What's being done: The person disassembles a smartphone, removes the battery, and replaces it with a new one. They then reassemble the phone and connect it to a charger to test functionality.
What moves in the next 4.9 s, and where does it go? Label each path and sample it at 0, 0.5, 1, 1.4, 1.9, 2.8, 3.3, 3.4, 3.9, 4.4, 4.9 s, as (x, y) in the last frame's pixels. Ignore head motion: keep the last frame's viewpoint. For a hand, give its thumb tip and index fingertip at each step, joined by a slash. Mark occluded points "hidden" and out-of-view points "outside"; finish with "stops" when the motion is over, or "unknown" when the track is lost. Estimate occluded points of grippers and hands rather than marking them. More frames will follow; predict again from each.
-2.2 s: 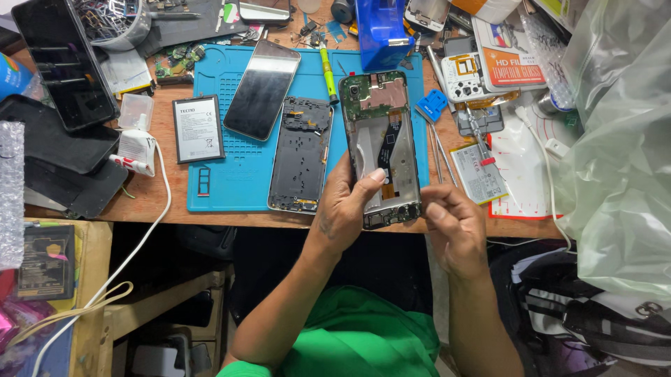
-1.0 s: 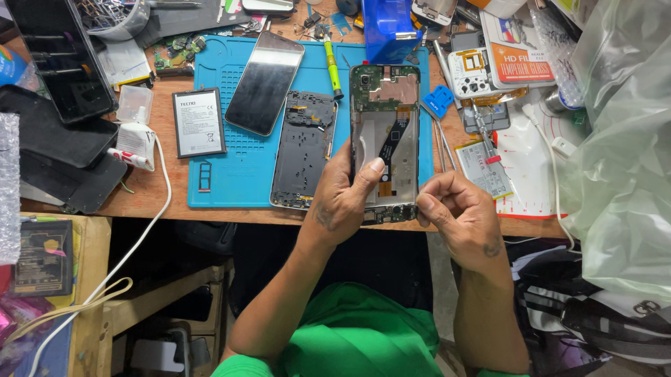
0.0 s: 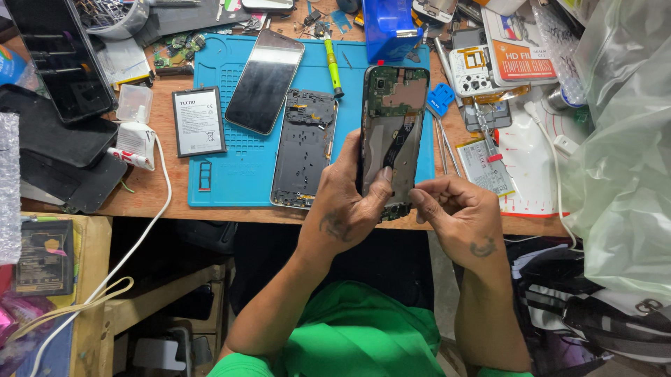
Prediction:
opened smartphone chassis with green circuit board: (392, 141) (391, 141) (388, 139) (389, 140) (389, 140) (404, 131) (409, 134) (409, 133) (412, 134) (414, 131) (406, 131)
left hand: (389, 173)/(382, 136) (388, 169)/(380, 131) (387, 166)/(378, 129) (388, 167)/(380, 128) (390, 170)/(377, 127) (401, 201)/(380, 132) (410, 204)/(385, 133) (411, 204)/(385, 132) (406, 209)/(380, 129) (403, 209)/(374, 127) (405, 202)/(374, 128)
right hand: (415, 196)/(416, 194) (433, 192)/(430, 200) (417, 192)/(424, 199) (417, 198)/(421, 193) (413, 202)/(417, 178) (418, 198)/(435, 172) (429, 201)/(440, 174) (431, 202)/(438, 173) (424, 205)/(434, 175) (420, 203)/(432, 175) (412, 201)/(424, 169)

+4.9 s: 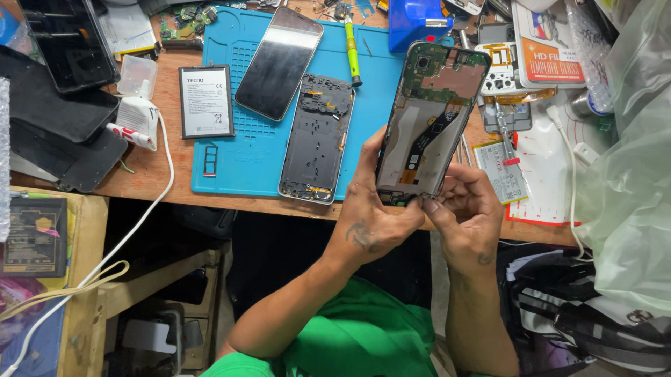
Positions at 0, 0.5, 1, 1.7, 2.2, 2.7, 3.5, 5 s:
opened smartphone chassis with green circuit board: (431, 127) (431, 126) (428, 127) (429, 128) (424, 125) (427, 128) (427, 127) (416, 128)
left hand: (425, 201)/(399, 122) (423, 200)/(401, 128) (422, 199)/(404, 137) (421, 199)/(405, 138) (419, 197)/(404, 142) (421, 200)/(404, 147) (416, 204)/(400, 135) (405, 207)/(391, 126)

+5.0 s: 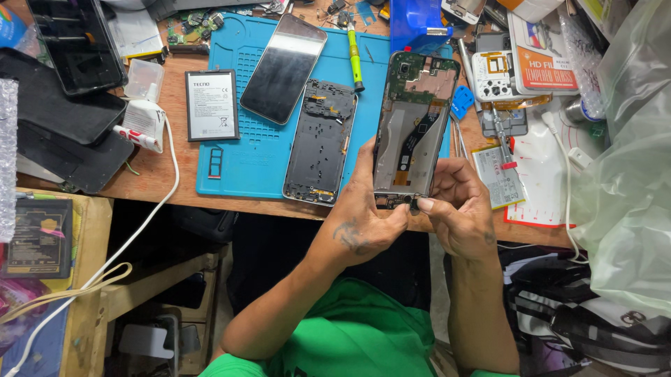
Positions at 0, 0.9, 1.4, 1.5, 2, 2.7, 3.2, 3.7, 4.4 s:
opened smartphone chassis with green circuit board: (414, 132) (393, 166) (401, 185) (401, 187) (404, 190) (411, 200) (413, 199) (415, 198) (413, 190)
left hand: (404, 208)/(390, 130) (389, 153)/(398, 136) (398, 182)/(403, 157) (399, 183)/(402, 157) (407, 199)/(405, 158) (410, 220)/(412, 170) (412, 221)/(413, 174) (406, 219)/(412, 178) (419, 196)/(415, 180)
right hand: (424, 201)/(434, 167) (412, 231)/(417, 196) (420, 171)/(430, 143) (421, 168)/(429, 146) (451, 190)/(457, 183) (432, 175)/(441, 166) (433, 178)/(444, 169) (442, 182)/(460, 149) (444, 186)/(451, 160)

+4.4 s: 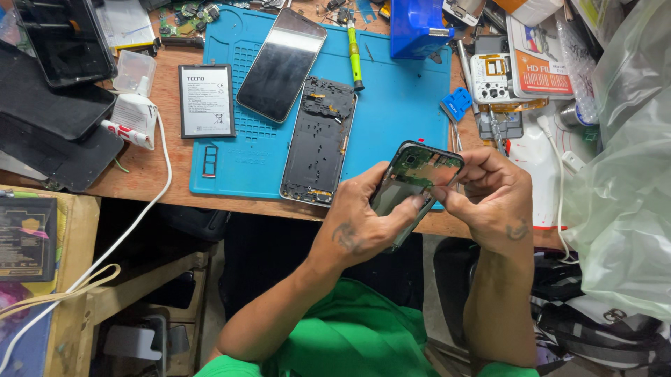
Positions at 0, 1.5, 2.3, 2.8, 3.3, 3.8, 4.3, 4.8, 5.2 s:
opened smartphone chassis with green circuit board: (412, 193) (405, 191) (421, 186) (414, 178) stops
left hand: (420, 200)/(416, 183) (417, 190)/(416, 177) (405, 213)/(408, 167) (412, 198)/(399, 163) (409, 201)/(399, 167) (410, 205)/(404, 173) (410, 206)/(404, 173) (412, 192)/(398, 174) (415, 191)/(398, 179)
right hand: (442, 189)/(450, 162) (428, 188)/(437, 163) (452, 160)/(457, 134) (427, 194)/(442, 127) (421, 182)/(442, 131) (428, 173)/(438, 150) (441, 180)/(436, 157) (430, 189)/(434, 152) (428, 181)/(434, 158)

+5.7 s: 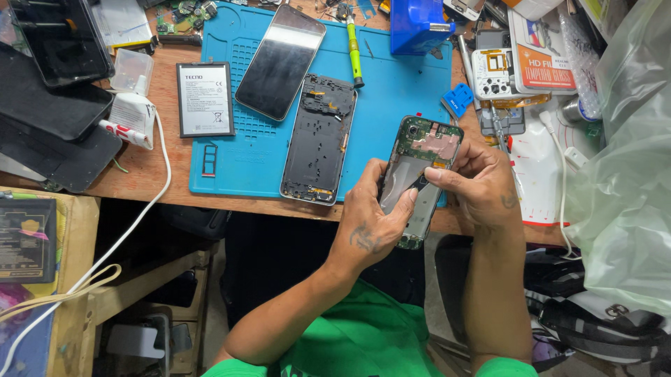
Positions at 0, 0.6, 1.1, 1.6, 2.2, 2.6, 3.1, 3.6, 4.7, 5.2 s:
opened smartphone chassis with green circuit board: (417, 182) (416, 182) (415, 182) (412, 182) (415, 177) (396, 184) (402, 164) (406, 166) (421, 181) (390, 177)
metal tweezers: hidden hidden hidden hidden hidden (459, 168) (453, 148) (467, 169) (503, 162) (467, 185)
left hand: (416, 189)/(400, 177) (415, 189)/(400, 175) (413, 188)/(400, 175) (412, 186)/(401, 178) (407, 200)/(393, 163) (394, 206)/(376, 171) (398, 190)/(381, 154) (398, 189)/(384, 152) (403, 174)/(386, 140) (396, 158)/(396, 142)
right hand: (434, 174)/(439, 163) (431, 169)/(435, 160) (434, 169)/(435, 160) (422, 184)/(428, 160) (432, 169)/(436, 142) (501, 142)/(507, 131) (453, 162)/(462, 164) (469, 177)/(481, 160) (477, 179)/(471, 170) (460, 197)/(445, 184)

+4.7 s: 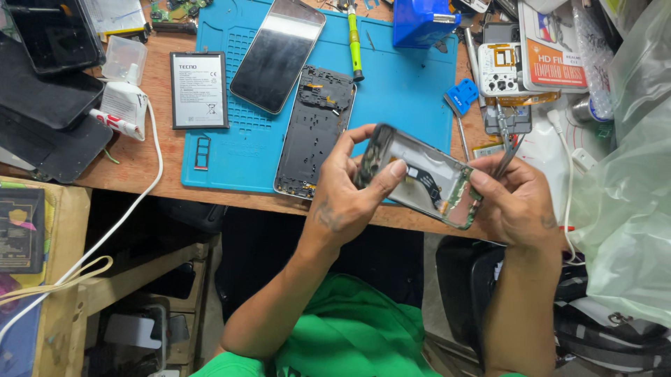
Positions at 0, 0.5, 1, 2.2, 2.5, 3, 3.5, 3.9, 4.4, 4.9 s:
opened smartphone chassis with green circuit board: (419, 177) (387, 172) (392, 192) stops
metal tweezers: (506, 159) (468, 182) (435, 152) (423, 153) (424, 155) (430, 160) (430, 154) (426, 155) (426, 157) (431, 159)
left hand: (399, 170)/(384, 134) (393, 152)/(394, 137) (400, 168)/(397, 151) (401, 174)/(398, 150) (401, 177)/(400, 153) stops
right hand: (479, 176)/(474, 166) (460, 195)/(446, 181) (452, 162)/(437, 140) (446, 159)/(437, 147) (443, 164)/(436, 150) (439, 170)/(440, 153) (439, 166)/(438, 149) (442, 166)/(436, 151) (446, 165)/(435, 151) (438, 166)/(438, 153)

